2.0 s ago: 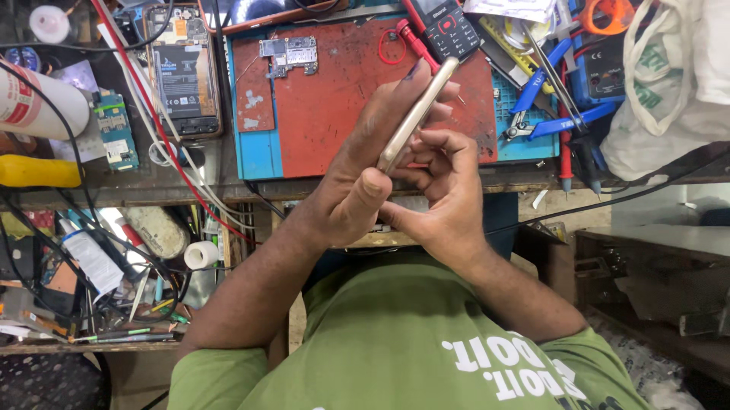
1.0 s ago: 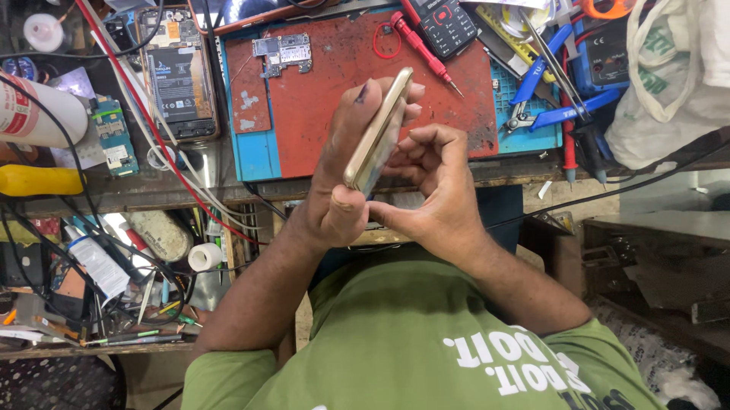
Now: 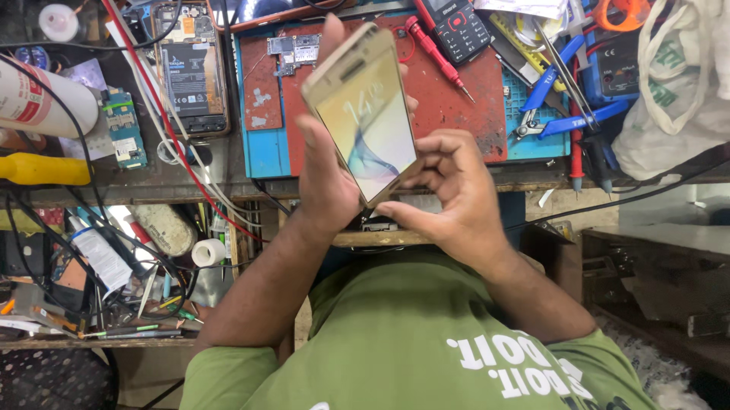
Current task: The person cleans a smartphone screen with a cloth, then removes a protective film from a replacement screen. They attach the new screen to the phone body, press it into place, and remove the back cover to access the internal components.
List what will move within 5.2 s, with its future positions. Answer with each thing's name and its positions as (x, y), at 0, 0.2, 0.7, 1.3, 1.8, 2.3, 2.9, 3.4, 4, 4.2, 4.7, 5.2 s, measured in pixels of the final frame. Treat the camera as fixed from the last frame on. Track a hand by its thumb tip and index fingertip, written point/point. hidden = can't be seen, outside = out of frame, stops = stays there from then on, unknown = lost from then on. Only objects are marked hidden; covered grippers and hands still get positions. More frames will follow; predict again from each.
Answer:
gold-framed smartphone screen: (364, 117) (372, 128) (438, 108) (410, 168) (436, 172) (438, 184) (488, 142) (500, 58) (501, 61) (500, 57) (520, 45) (578, 71)
Samsung phone body: (359, 123) (368, 133) (409, 154) (405, 168) (402, 174) (400, 178) (414, 187) (422, 192) (425, 196) (422, 198) (417, 198) (276, 112)
left hand: (301, 128)/(333, 43) (283, 90)/(337, 35) (346, 93)/(406, 65) (341, 102)/(412, 80) (358, 112)/(422, 90) (363, 116)/(426, 96) (374, 127)/(439, 118) (383, 126)/(445, 141) (389, 134)/(445, 144) (389, 132)/(448, 153) (385, 132)/(444, 137) (276, 117)/(277, 47)
right hand: (388, 209)/(420, 146) (415, 209)/(437, 152) (441, 106)/(453, 91) (412, 163)/(414, 152) (422, 159)/(431, 144) (422, 172)/(440, 151) (446, 152)/(478, 139) (423, 154)/(453, 105) (419, 152)/(463, 102) (421, 151)/(462, 99) (444, 147)/(496, 85) (601, 166)/(562, 104)

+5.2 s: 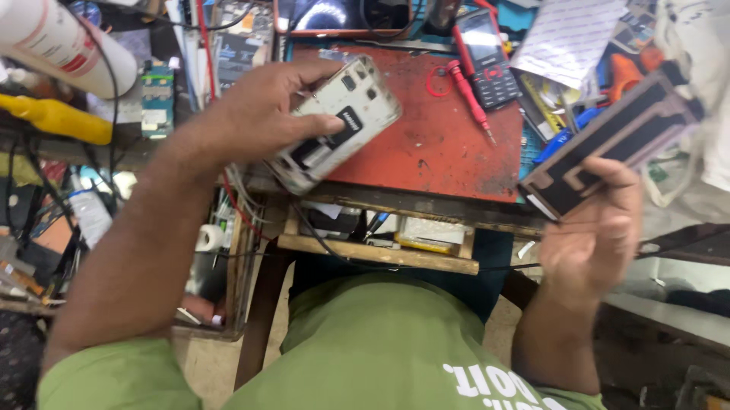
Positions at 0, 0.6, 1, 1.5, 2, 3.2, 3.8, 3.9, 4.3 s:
gold-framed smartphone screen: (610, 141) (519, 172) (445, 198) (469, 222) (456, 184) (443, 193) (432, 170) (436, 168) (454, 177)
Samsung phone body: (333, 125) (350, 95) (337, 104) stops
left hand: (336, 129)/(351, 71) (360, 96)/(366, 51) (418, 183)/(456, 142) (434, 263)/(487, 176) (414, 216)/(417, 135) (336, 153)/(446, 166) (378, 150)/(466, 173) (382, 152)/(472, 178) (400, 159)/(487, 191)
right hand: (623, 223)/(591, 166) (535, 210)/(509, 183) (492, 230)/(450, 221) (567, 253)/(519, 197) (491, 237)/(495, 208) (492, 245)/(492, 232) (467, 245)/(453, 230) (447, 254)/(443, 225) (431, 255)/(435, 220)

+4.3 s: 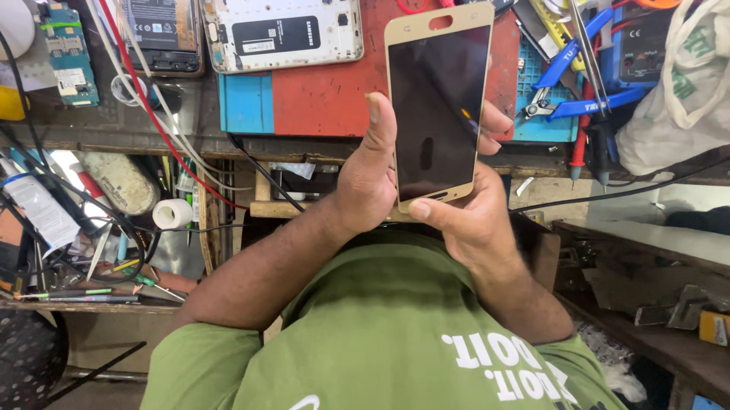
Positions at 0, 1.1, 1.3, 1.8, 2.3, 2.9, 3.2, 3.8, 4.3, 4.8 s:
gold-framed smartphone screen: (439, 109) (458, 106) (448, 101) (447, 99) (532, 55) (518, 48) (508, 50) (507, 46) (508, 34) (517, 47)
left hand: (367, 92)/(482, 123) (386, 99)/(496, 129) (378, 94)/(491, 117) (378, 95)/(487, 118) (428, 148)/(428, 108) (420, 144)/(411, 95) (418, 140)/(411, 85) (415, 134)/(404, 93) (419, 135)/(390, 96) (432, 134)/(411, 90)
right hand: (418, 206)/(419, 165) (415, 197)/(428, 143) (420, 203)/(435, 142) (418, 196)/(429, 145) (453, 147)/(492, 98) (479, 133)/(496, 96) (473, 133)/(490, 95) (462, 138)/(486, 86) (441, 135)/(474, 79) (458, 131)/(489, 70)

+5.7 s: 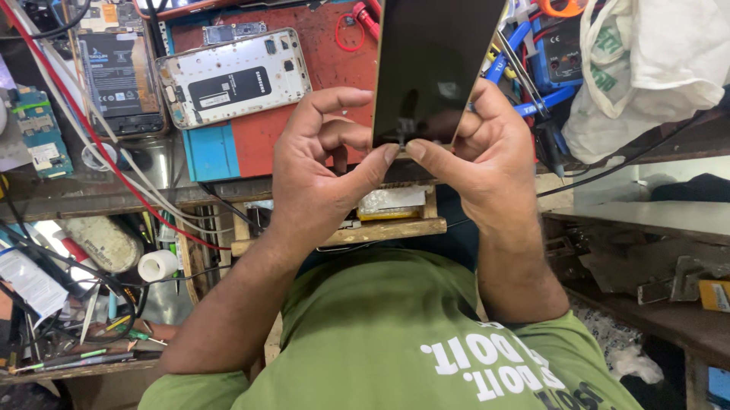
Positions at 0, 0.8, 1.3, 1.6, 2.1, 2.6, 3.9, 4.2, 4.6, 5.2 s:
gold-framed smartphone screen: (433, 57) (398, 58) (371, 41) (360, 44) (367, 38) (363, 44) (346, 37) (350, 39) (349, 43) (362, 51)
left hand: (390, 153)/(365, 100) (389, 146)/(373, 110) (376, 141)/(364, 125) (378, 138)/(364, 125) (379, 138)/(364, 125) (379, 136)/(364, 121) (377, 131)/(374, 104) (377, 135)/(374, 108) (377, 137)/(373, 108) (378, 144)/(375, 116)
right hand: (415, 147)/(436, 79) (410, 144)/(430, 77) (412, 136)/(429, 66) (407, 137)/(421, 76) (408, 133)/(426, 80) (416, 126)/(431, 75) (418, 117)/(410, 102) (419, 111)/(416, 97) stops

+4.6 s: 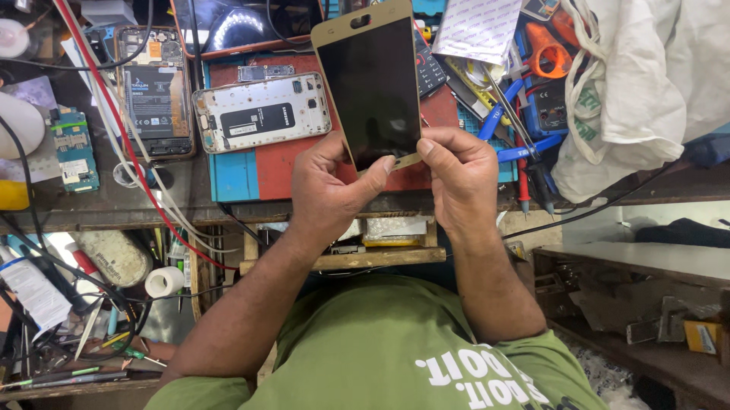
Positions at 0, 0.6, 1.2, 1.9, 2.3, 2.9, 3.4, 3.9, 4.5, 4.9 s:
gold-framed smartphone screen: (371, 89) (380, 96) (383, 95) (392, 105) (391, 110) (388, 102) (391, 106) (399, 95) (429, 87) (428, 90)
left hand: (389, 165)/(387, 141) (390, 171)/(388, 148) (389, 168)/(379, 143) (390, 175)/(371, 127) (388, 177)/(371, 132) (390, 173)/(373, 127) (391, 176)/(382, 141) (388, 174)/(386, 147) (363, 156)/(369, 150) (364, 152)/(370, 141)
right hand: (425, 147)/(420, 135) (427, 147)/(423, 133) (408, 158)/(425, 101) (413, 156)/(425, 109) (419, 148)/(434, 108) (429, 143)/(443, 106) (428, 140)/(447, 102) (414, 143)/(429, 97) (410, 147)/(423, 135) (414, 158)/(426, 133)

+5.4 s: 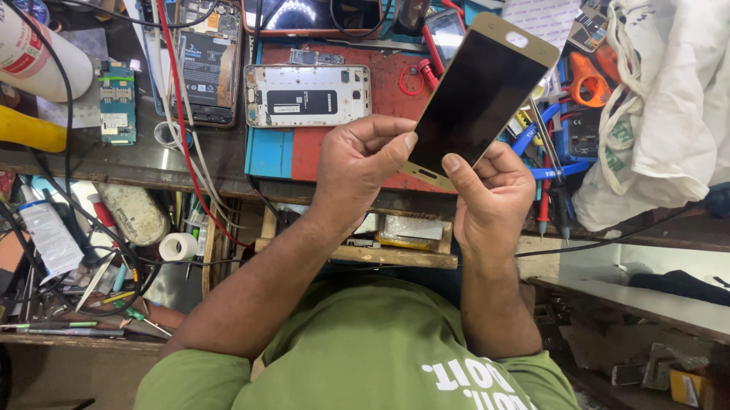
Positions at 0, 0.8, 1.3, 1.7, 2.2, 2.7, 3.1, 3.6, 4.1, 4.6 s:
gold-framed smartphone screen: (477, 102) (460, 112) (470, 108) (465, 111) (455, 114) (453, 114) (449, 114) (445, 116) (448, 119) (452, 119)
left hand: (409, 140)/(415, 133) (410, 128)/(417, 119) (417, 148)/(420, 115) (417, 145)/(418, 108) (412, 139)/(411, 105) (405, 132)/(404, 99) (402, 129)/(402, 96) (399, 123)/(396, 93) (408, 124)/(403, 88) (424, 160)/(418, 115)
right hand: (451, 161)/(464, 138) (441, 167)/(452, 143) (447, 162)/(460, 135) (443, 167)/(454, 139) (438, 169)/(449, 145) (437, 168)/(447, 147) (435, 170)/(444, 150) (433, 170)/(444, 155) (434, 171)/(444, 151) (458, 155)/(458, 147)

